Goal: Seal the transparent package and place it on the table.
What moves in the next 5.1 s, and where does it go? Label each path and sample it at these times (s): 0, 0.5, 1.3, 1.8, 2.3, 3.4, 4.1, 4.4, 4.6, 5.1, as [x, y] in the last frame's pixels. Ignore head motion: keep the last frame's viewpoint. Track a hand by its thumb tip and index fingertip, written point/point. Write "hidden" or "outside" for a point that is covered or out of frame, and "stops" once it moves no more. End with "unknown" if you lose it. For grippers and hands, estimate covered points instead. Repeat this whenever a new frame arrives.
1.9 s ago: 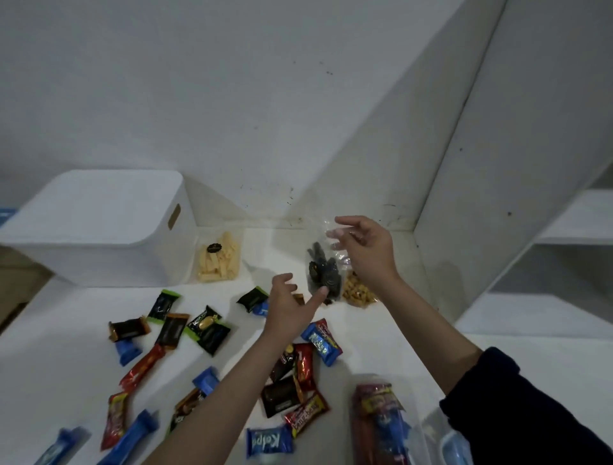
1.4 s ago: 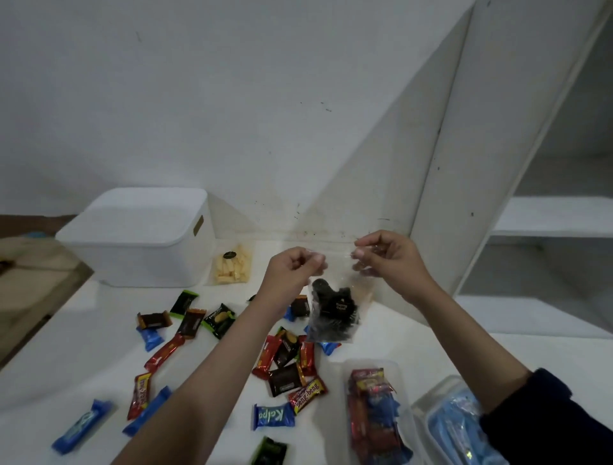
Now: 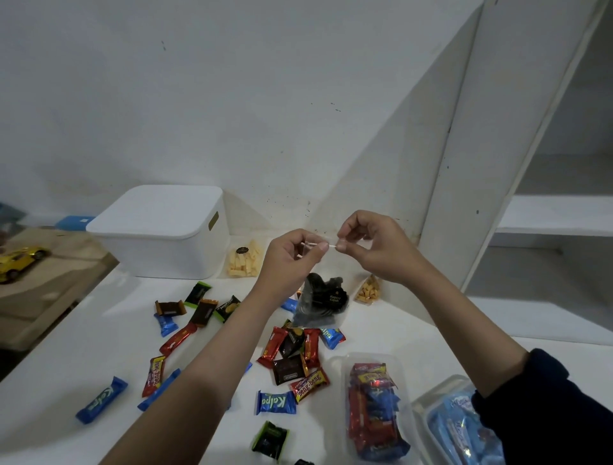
clear bag of dark snacks: [322, 292] [317, 296] [315, 297] [307, 299] [320, 286] [333, 284] [330, 283] [328, 280] [323, 284] [321, 286]
left hand: [325, 244]/[327, 244] [316, 241]/[320, 245] [314, 243]/[316, 250] [293, 242]/[304, 241] [301, 237]/[311, 233] [330, 240]/[328, 242] [318, 239]/[318, 238] [303, 236]/[307, 231] [301, 240]/[298, 240] [293, 233]/[297, 238]
right hand: [334, 244]/[340, 237] [327, 245]/[328, 233] [320, 247]/[323, 232] [330, 251]/[337, 247] [333, 241]/[341, 243] [332, 235]/[331, 242] [342, 232]/[346, 239] [349, 228]/[348, 234] [347, 236]/[355, 239] [351, 236]/[353, 243]

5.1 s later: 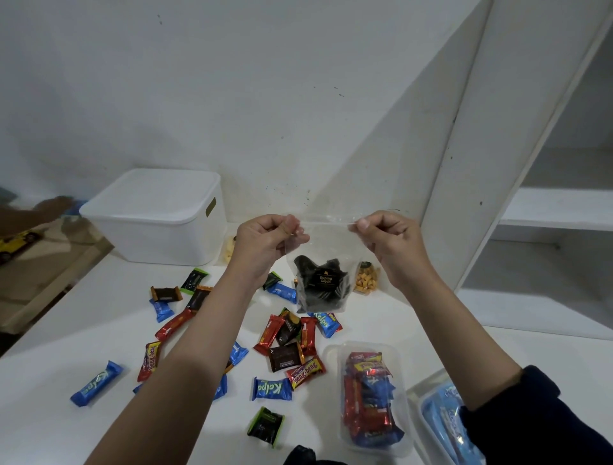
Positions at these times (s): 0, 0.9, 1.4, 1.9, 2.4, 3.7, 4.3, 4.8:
clear bag of dark snacks: [322, 273] [308, 275] [300, 281] [299, 282] [303, 281] [299, 291] [305, 284] [324, 301]
left hand: [294, 219]/[298, 225] [294, 217]/[294, 225] [296, 221]/[295, 229] [305, 222]/[303, 229] [310, 227]/[308, 231] [309, 240]/[308, 242] [300, 228]/[302, 231] [327, 255]/[327, 267]
right hand: [354, 223]/[356, 230] [339, 231]/[341, 239] [328, 238]/[334, 248] [323, 243]/[330, 250] [321, 237]/[326, 242] [317, 240]/[318, 245] [324, 254]/[321, 257] [327, 271]/[326, 271]

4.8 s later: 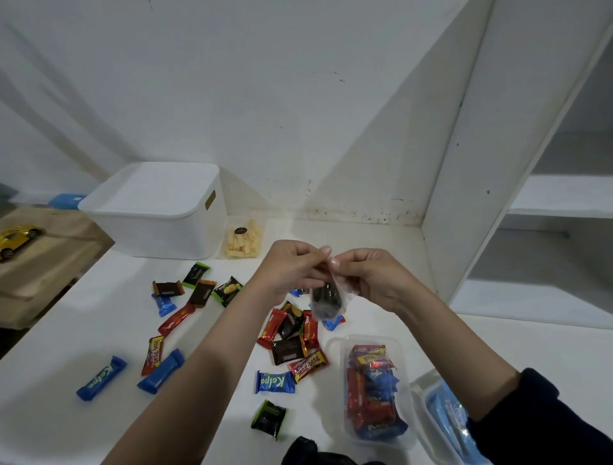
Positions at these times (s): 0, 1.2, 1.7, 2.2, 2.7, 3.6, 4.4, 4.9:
clear bag of dark snacks: [327, 296] [324, 265] [324, 264] [320, 272] stops
clear bag of yellow stick snacks: [241, 239] [241, 239] [241, 239] [241, 239] [247, 240] [270, 249] [324, 270] [353, 268]
left hand: [329, 249]/[330, 262] [314, 242]/[304, 245] [324, 260]/[314, 269] [252, 242]/[240, 237] [237, 257]/[235, 243] [259, 246]/[262, 238] [283, 206]/[290, 211] [314, 204]/[319, 207]
right hand: [330, 266]/[329, 266] [334, 263]/[342, 251] [337, 255]/[346, 255] [297, 241]/[300, 237] [255, 247]/[271, 250] [294, 213]/[298, 213] [358, 208]/[358, 212] [392, 205]/[393, 211]

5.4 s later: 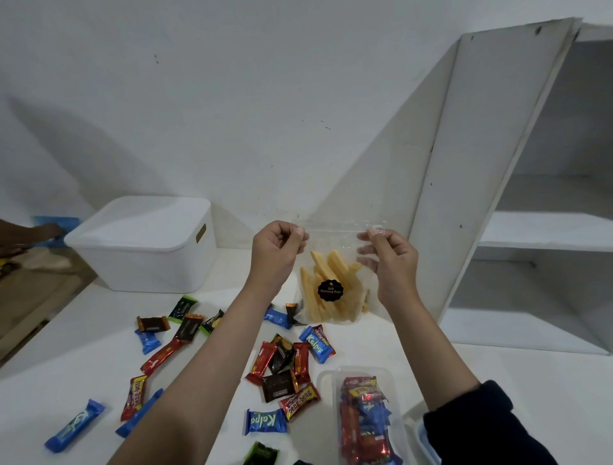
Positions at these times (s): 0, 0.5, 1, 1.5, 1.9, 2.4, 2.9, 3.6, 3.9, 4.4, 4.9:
clear bag of yellow stick snacks: [332, 282] [331, 289] [317, 286] [317, 287] [312, 290] [304, 296] [300, 296] [306, 299] [301, 296] [292, 293] [288, 286]
left hand: [299, 230]/[302, 235] [306, 236]/[310, 240] [303, 238]/[305, 245] [304, 233]/[305, 236] [312, 237]/[311, 241] [311, 237]/[310, 240] [317, 242]/[315, 241] [313, 248]/[311, 251] [307, 245]/[305, 245] [295, 242]/[293, 242] [275, 235]/[281, 234]
right hand: [370, 231]/[367, 238] [364, 235]/[365, 241] [342, 246]/[346, 248] [341, 240]/[344, 240] [327, 250]/[331, 249] [321, 245]/[327, 250] [320, 246]/[320, 249] [317, 255]/[331, 254] [316, 255]/[327, 253] [320, 251]/[328, 255] [329, 248]/[341, 255]

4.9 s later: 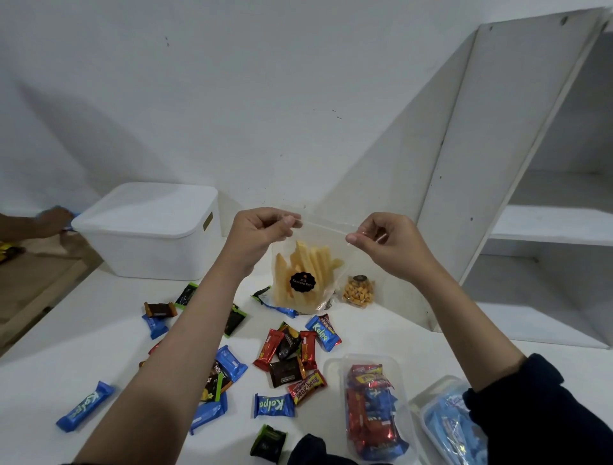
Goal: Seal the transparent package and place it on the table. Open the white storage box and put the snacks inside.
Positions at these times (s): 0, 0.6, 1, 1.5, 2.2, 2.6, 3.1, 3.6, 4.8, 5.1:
clear bag of yellow stick snacks: [305, 271] [296, 277] [329, 304] [321, 307] [313, 309] [291, 303] [254, 274] [253, 279] stops
white storage box lid: [147, 208] [147, 208] [147, 208] [147, 208] [147, 208] [147, 208] [147, 208] [147, 208] [143, 199] [137, 195]
left hand: [291, 221]/[298, 220] [300, 232]/[302, 235] [315, 241]/[307, 257] [322, 274]/[326, 276] [302, 263]/[309, 266] [281, 312]/[274, 305] [242, 270]/[232, 273] [218, 253]/[215, 247] [100, 199]/[95, 202] [92, 194]/[87, 199]
right hand: [345, 236]/[358, 242] [336, 253]/[341, 254] [331, 268]/[337, 272] [335, 278]/[328, 281] [308, 321]/[321, 302] [303, 296]/[313, 295] [251, 273]/[271, 267] [238, 255]/[253, 246] [180, 203]/[205, 212] [178, 204]/[201, 211]

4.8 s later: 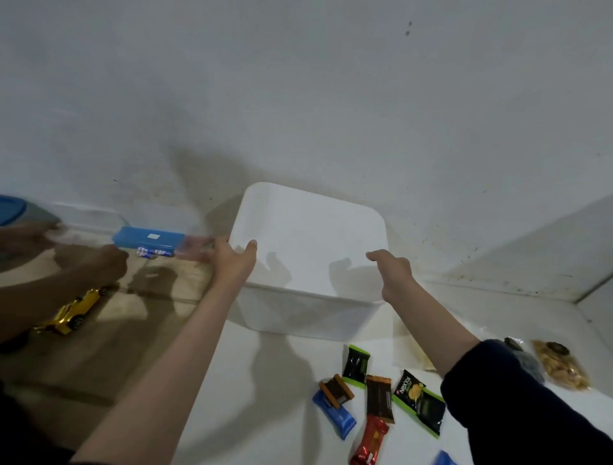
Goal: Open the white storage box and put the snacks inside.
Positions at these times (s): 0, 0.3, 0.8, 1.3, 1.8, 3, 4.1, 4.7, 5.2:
clear bag of yellow stick snacks: [412, 347] [412, 347] [412, 347] [412, 347] [412, 347] [412, 347] [412, 347] [426, 340] [417, 334]
white storage box lid: [309, 242] [309, 239] [320, 237] [309, 251] [206, 412] [250, 414] [241, 400] stops
clear bag of small orange snacks: [560, 364] [560, 364] [560, 364] [560, 364] [560, 364] [560, 364] [560, 364] [556, 359] [542, 351]
left hand: [255, 241]/[236, 240] [252, 237]/[229, 236] [254, 236]/[238, 233] [230, 264]/[209, 258] [94, 452]/[76, 455] [184, 428]/[148, 418] [365, 430]/[324, 383] [449, 336]/[410, 341] [443, 340]/[414, 343]
right hand: [365, 253]/[381, 261] [376, 259]/[381, 260] [395, 260]/[389, 266] [392, 262]/[388, 273] [284, 458]/[305, 432] outside/[329, 463] [409, 449]/[420, 424] [567, 362]/[568, 366] [555, 355]/[565, 351]

